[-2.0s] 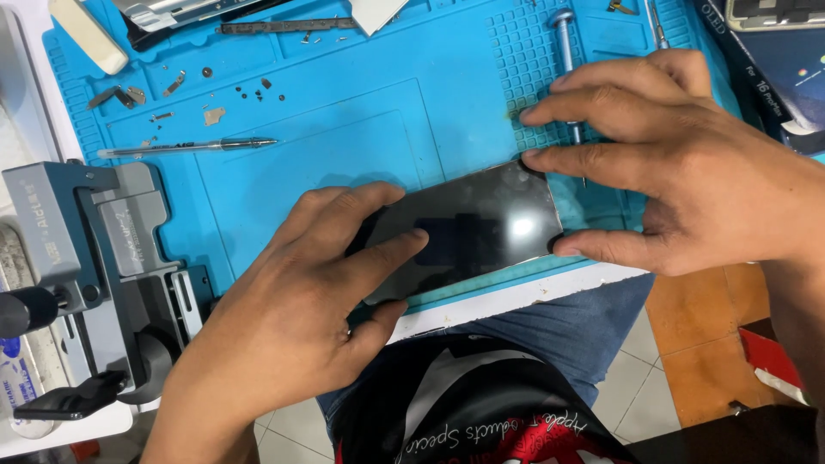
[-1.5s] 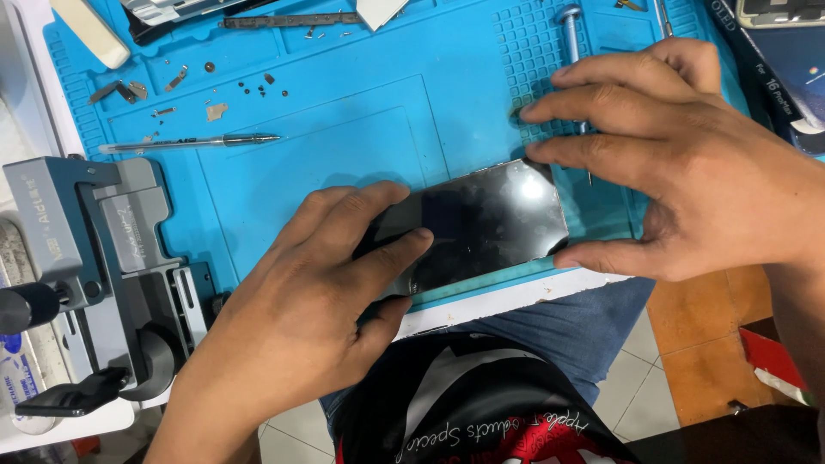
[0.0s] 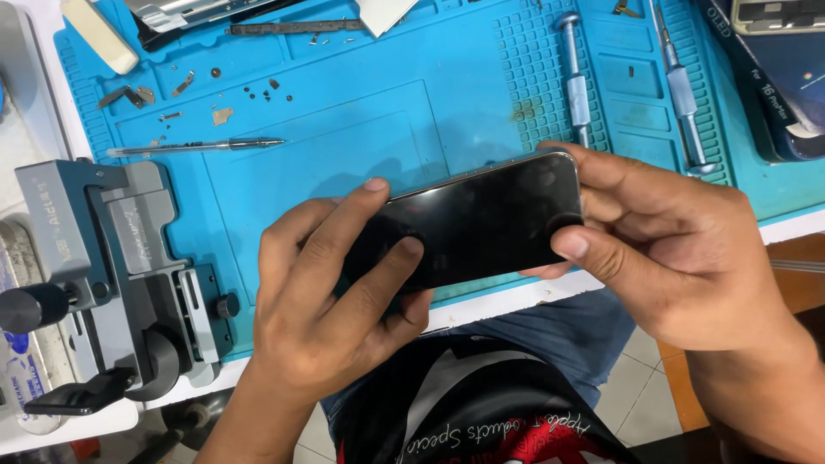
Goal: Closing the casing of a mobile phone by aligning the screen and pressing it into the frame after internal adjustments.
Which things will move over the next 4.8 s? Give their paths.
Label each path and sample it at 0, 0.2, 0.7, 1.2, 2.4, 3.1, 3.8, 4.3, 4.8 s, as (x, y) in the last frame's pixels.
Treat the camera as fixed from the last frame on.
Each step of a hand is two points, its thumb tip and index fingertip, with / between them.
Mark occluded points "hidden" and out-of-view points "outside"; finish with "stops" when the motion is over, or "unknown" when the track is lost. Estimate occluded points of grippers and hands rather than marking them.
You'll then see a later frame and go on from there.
black-screen phone with gold frame: (462, 224) (460, 225) (468, 208) (465, 219) (456, 228) (455, 237) (457, 236) (461, 133) (378, 156)
left hand: (429, 286)/(409, 247) (432, 284)/(409, 250) (323, 252)/(320, 174) (326, 256)/(343, 210) (338, 270)/(362, 235) (370, 284)/(386, 239) (447, 256)/(414, 254) (357, 211)/(381, 231) (383, 237)/(347, 223)
right hand: (566, 238)/(554, 146) (566, 235)/(556, 147) (584, 218)/(580, 134) (589, 225)/(580, 146) (559, 219)/(533, 183) (546, 236)/(522, 199) (500, 245)/(504, 209) (487, 280)/(496, 212) (530, 201)/(536, 163)

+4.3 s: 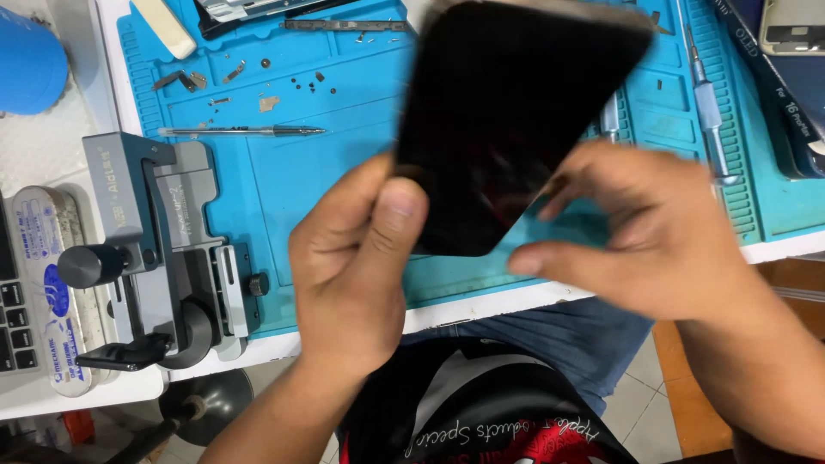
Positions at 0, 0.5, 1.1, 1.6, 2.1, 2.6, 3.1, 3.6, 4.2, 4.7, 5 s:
black-screen phone with gold frame: (509, 122) (419, 146) (477, 214) (482, 217) (482, 218) (481, 224) (450, 138) (505, 158) (502, 201) (502, 221) (502, 225)
left hand: (408, 188)/(423, 212) (419, 222)/(387, 205) (408, 242)/(381, 182) (419, 247)/(418, 198) (422, 250)/(422, 205) (405, 251)/(402, 218) (490, 256)/(426, 152) (504, 257)/(491, 180) (432, 202)/(438, 160) (454, 221)/(448, 153) (425, 203)/(439, 156)
right hand: (514, 270)/(527, 205) (560, 197)/(567, 162) (584, 208)/(584, 181) (581, 214)/(568, 191) (572, 220)/(553, 190) (564, 237)/(554, 197) (551, 194)/(534, 185) (541, 219)/(514, 169) (546, 266)/(521, 220) (539, 282)/(525, 248) (542, 287)/(540, 262)

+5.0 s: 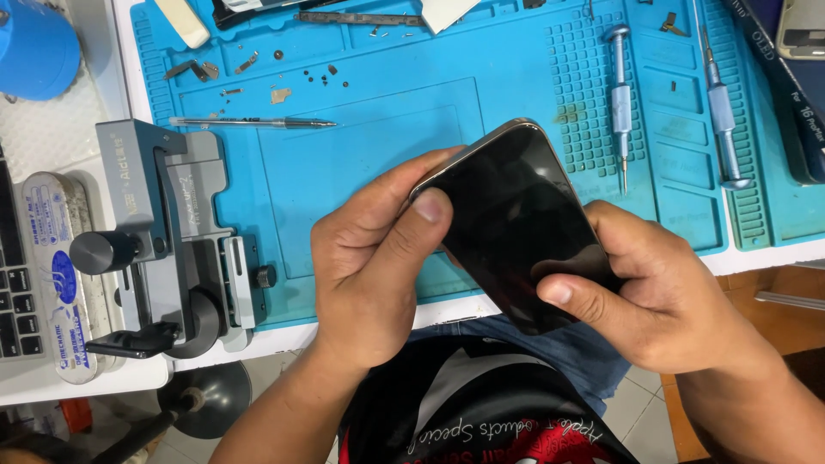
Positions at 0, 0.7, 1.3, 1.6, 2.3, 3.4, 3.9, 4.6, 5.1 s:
black-screen phone with gold frame: (513, 224) (518, 221) (507, 238) (512, 207) (465, 146) (563, 238) (562, 270) (517, 252) (506, 199)
left hand: (438, 200)/(453, 154) (440, 213)/(474, 222) (457, 202)/(479, 175) (504, 254)/(490, 209) (458, 184)/(450, 205) (474, 218)/(482, 263) (478, 227)/(458, 277) (521, 295)/(521, 252) (505, 248)/(480, 171)
right hand: (551, 287)/(548, 262) (548, 283)/(557, 270) (546, 292)/(545, 273) (551, 264)/(549, 248) (540, 267)/(548, 231) (618, 320)/(598, 285) (609, 336)/(598, 308) (573, 331)/(568, 316) (530, 300)/(551, 267)

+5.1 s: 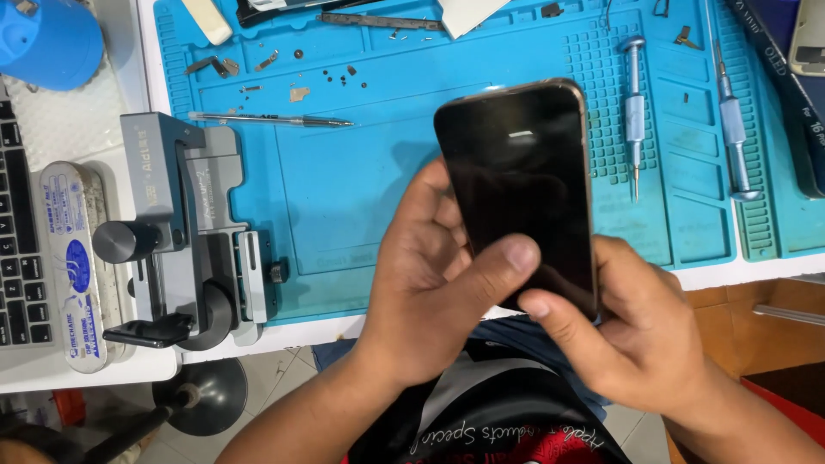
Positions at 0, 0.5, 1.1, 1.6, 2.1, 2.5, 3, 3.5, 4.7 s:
black-screen phone with gold frame: (522, 200) (500, 264) (446, 250) (435, 221) (423, 203) (433, 201) (434, 208) (436, 212) (431, 208)
left hand: (525, 246)/(501, 170) (522, 295)/(529, 185) (488, 276)/(452, 185) (425, 259)/(436, 144) (373, 172)/(427, 123) (384, 164)/(437, 121) (398, 171)/(433, 134) (402, 179)/(436, 132) (397, 171)/(428, 127)
right hand: (541, 301)/(563, 269) (572, 318)/(519, 283) (484, 361)/(511, 211) (469, 335)/(511, 186) (689, 105)/(694, 89) (699, 78)/(704, 77) (608, 249)/(611, 245) (565, 262)/(556, 249) (689, 91)/(696, 96)

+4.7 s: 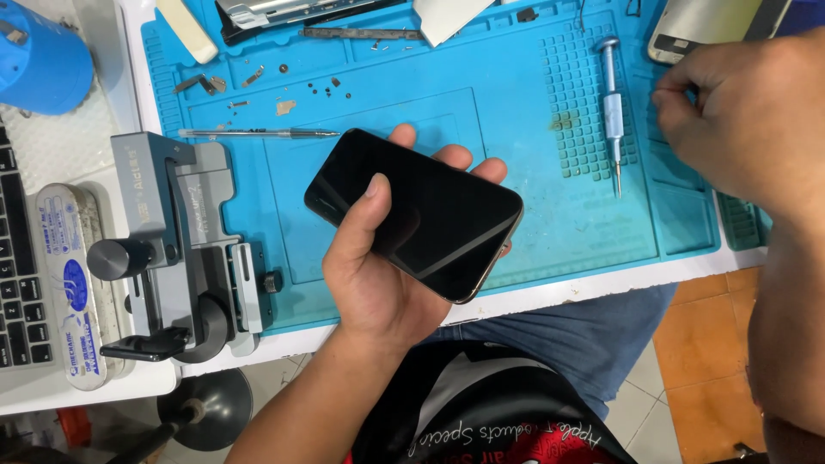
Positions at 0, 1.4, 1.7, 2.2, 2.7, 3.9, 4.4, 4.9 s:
black-screen phone with gold frame: (414, 214) (413, 213) (413, 213) (402, 214) (401, 214) (400, 214) (403, 213) (396, 214)
tiny dark screw: hidden hidden hidden (515, 259) (494, 256) hidden hidden hidden
left hand: (378, 180)/(408, 136) (383, 181)/(410, 136) (383, 181)/(411, 136) (367, 186)/(390, 134) stops
right hand: (666, 87)/(673, 92) (656, 86)/(698, 113) (675, 87)/(707, 108) (528, 268)/(521, 258) (517, 272)/(514, 257) (584, 299)/(601, 306) (708, 160)/(739, 131) unknown

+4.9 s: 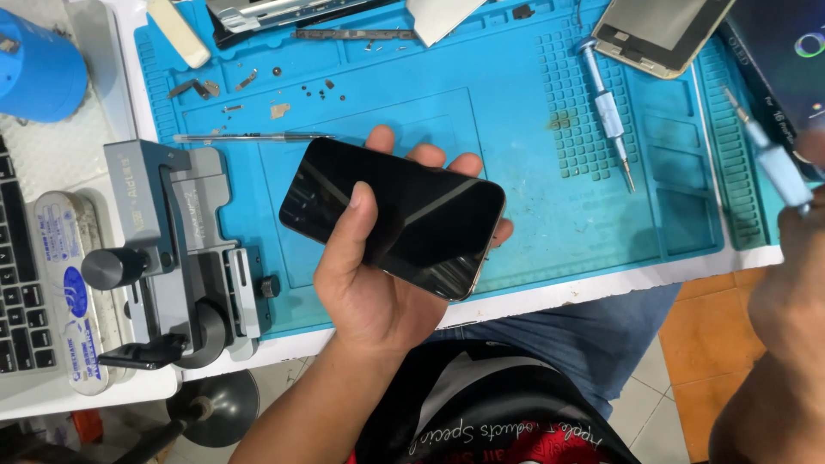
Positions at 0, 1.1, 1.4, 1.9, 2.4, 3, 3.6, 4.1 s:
light blue precision screwdriver: hidden (600, 280) (599, 280) (608, 267) (609, 265) (604, 271) stops
left hand: (364, 190)/(389, 137) (367, 196)/(385, 143) (372, 198)/(385, 142) (394, 196)/(392, 143) (398, 195)/(395, 141) (401, 196)/(399, 142) stops

